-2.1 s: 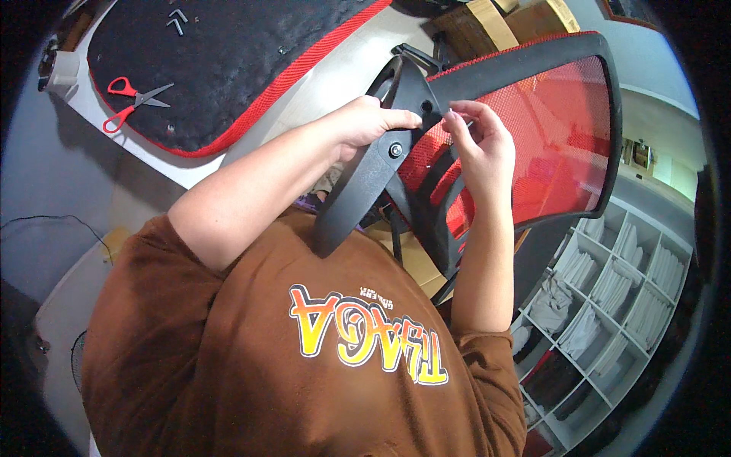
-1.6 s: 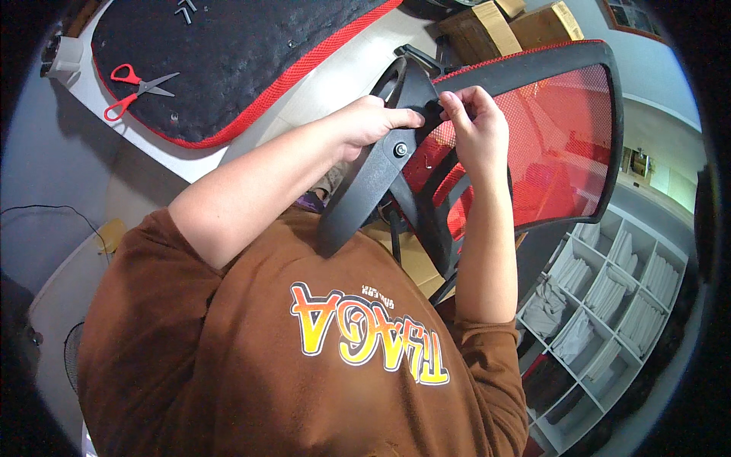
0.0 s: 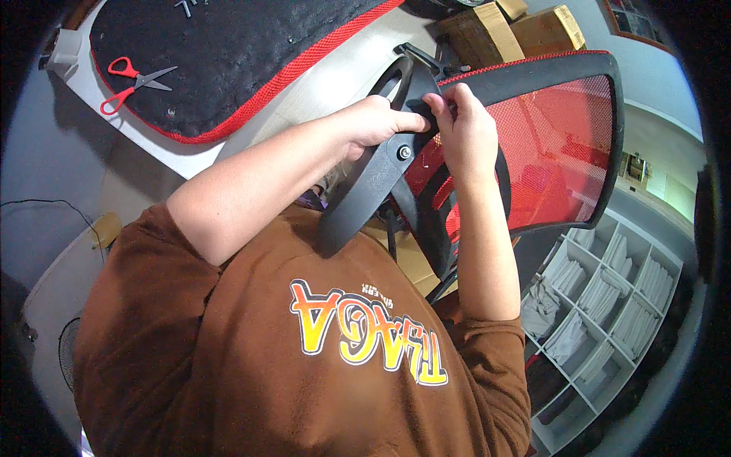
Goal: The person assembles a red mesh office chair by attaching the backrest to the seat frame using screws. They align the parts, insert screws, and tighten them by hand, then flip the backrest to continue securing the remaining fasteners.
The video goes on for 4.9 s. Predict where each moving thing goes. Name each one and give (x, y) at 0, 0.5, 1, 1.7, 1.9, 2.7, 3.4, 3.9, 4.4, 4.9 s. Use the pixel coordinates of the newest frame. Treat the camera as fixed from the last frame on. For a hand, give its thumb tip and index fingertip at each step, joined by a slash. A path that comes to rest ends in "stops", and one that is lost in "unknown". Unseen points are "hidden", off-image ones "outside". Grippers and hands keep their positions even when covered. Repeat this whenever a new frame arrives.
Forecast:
right hand: (427, 98)/(451, 99) (439, 124)/(438, 109) (437, 116)/(440, 107) (435, 119)/(441, 109) (440, 118)/(445, 106) (434, 114)/(440, 106) (435, 116)/(437, 101) (436, 117)/(440, 104) (456, 109)/(456, 103) (466, 125)/(463, 115)

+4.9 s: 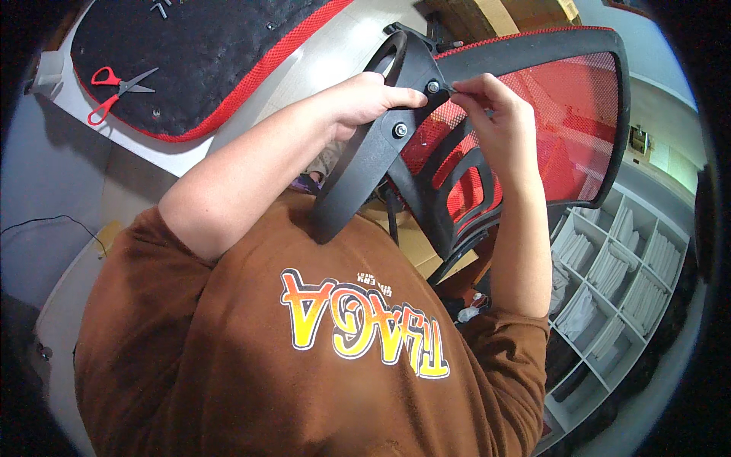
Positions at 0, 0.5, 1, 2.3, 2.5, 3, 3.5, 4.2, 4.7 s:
metal hex key: (452, 90) (438, 89) hidden hidden (433, 78) (452, 93) (432, 112) (455, 95) (443, 114)
right hand: (460, 97)/(457, 86) (450, 91)/(443, 84) (449, 83)/(441, 81) (437, 116)/(432, 83) (434, 88)/(438, 67) (464, 100)/(462, 78) (415, 125)/(432, 98) (464, 101)/(468, 77) (435, 138)/(439, 129)

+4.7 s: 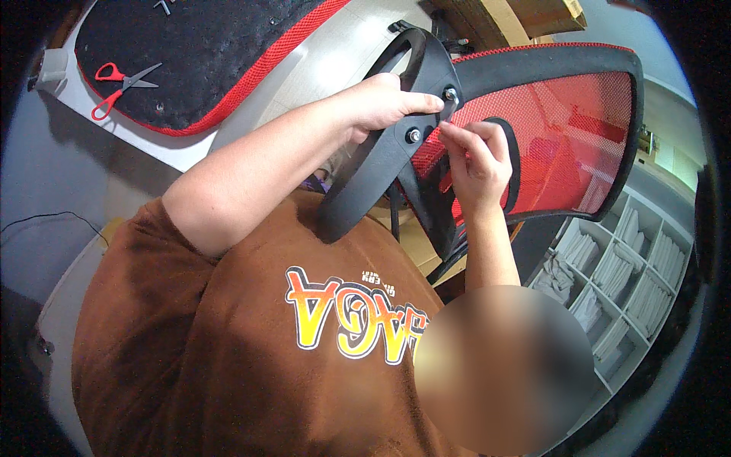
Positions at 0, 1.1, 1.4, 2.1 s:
metal hex key: (453, 110) (436, 109) (449, 83) (462, 103)
left hand: (440, 106)/(433, 110) (433, 91)/(434, 105) (391, 39)/(441, 83) (420, 60)/(434, 92)
right hand: (445, 134)/(449, 124) (446, 109)/(447, 96) (444, 89)/(449, 74) (465, 121)/(468, 103)

